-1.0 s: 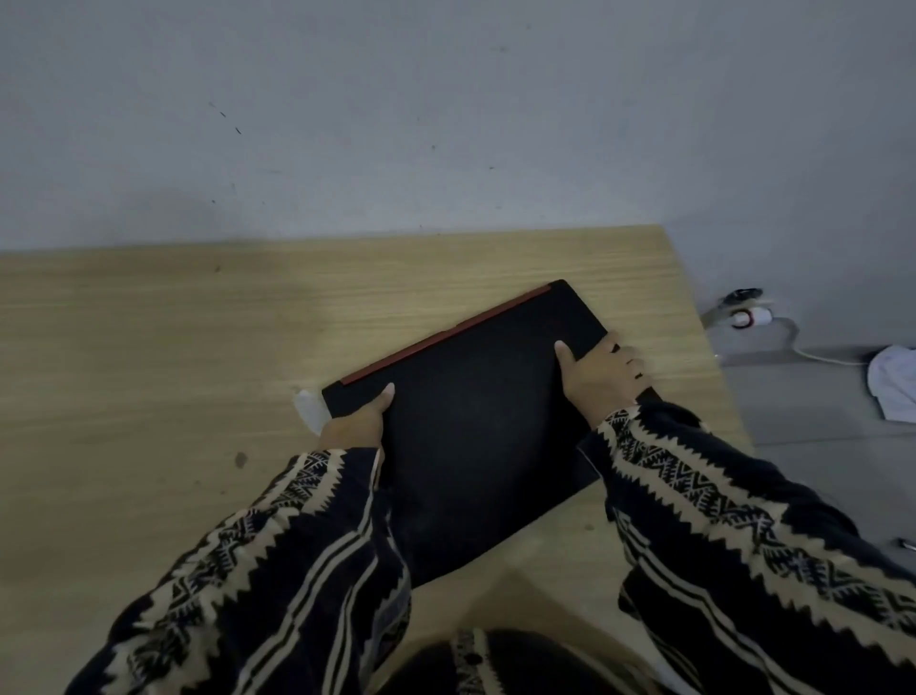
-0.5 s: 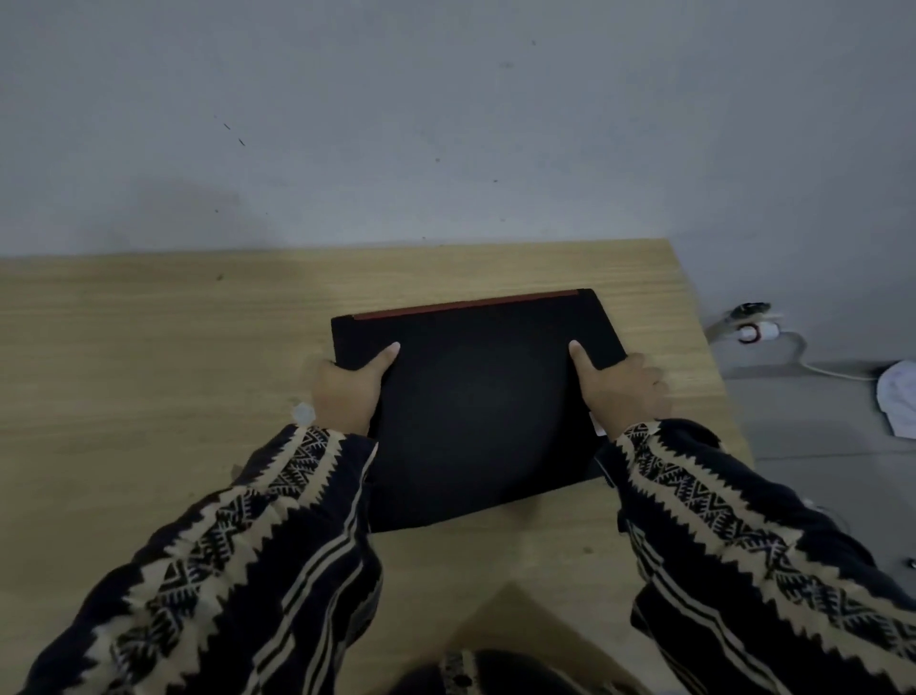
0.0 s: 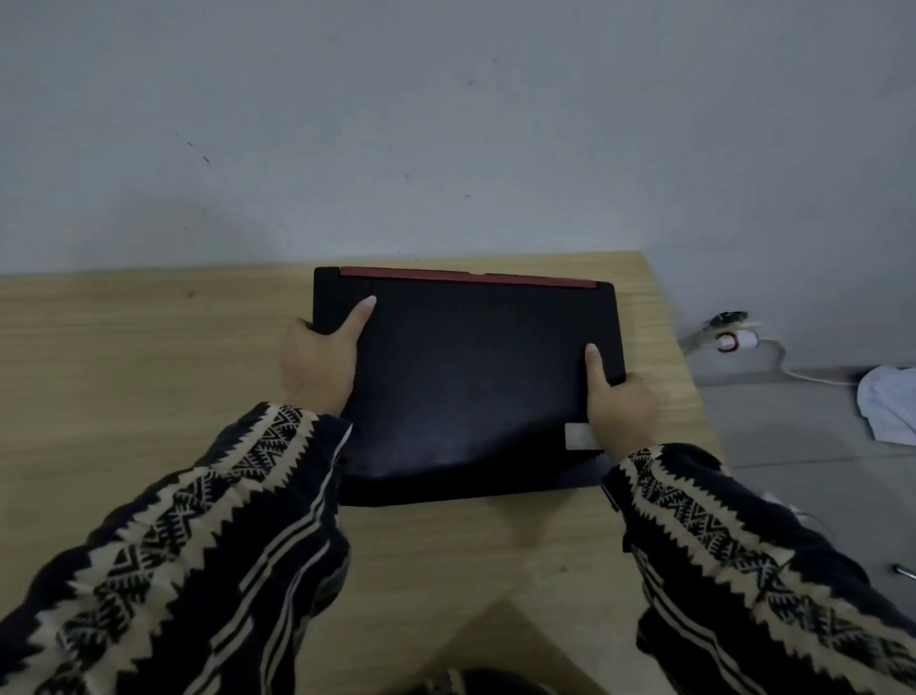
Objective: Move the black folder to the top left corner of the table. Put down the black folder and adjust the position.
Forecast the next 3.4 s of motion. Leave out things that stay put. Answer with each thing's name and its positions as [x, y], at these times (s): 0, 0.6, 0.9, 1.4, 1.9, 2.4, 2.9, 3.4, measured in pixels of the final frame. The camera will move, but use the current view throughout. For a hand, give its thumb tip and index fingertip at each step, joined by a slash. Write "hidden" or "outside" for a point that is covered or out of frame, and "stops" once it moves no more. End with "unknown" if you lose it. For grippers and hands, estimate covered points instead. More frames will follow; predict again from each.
black laptop with red hinge strip (the black folder): [469, 383] [390, 386] [296, 382] [76, 381] [15, 375] [20, 350] [6, 350] [3, 349]
left hand: [369, 293]/[338, 332] [272, 348]/[280, 355] [165, 363]/[166, 371] outside outside outside outside outside
right hand: [593, 347]/[598, 389] [520, 336]/[538, 398] [432, 320]/[465, 374] [187, 347]/[247, 348] [114, 350]/[163, 360] [103, 329]/[146, 351] [93, 334]/[146, 347] [88, 353]/[124, 339]

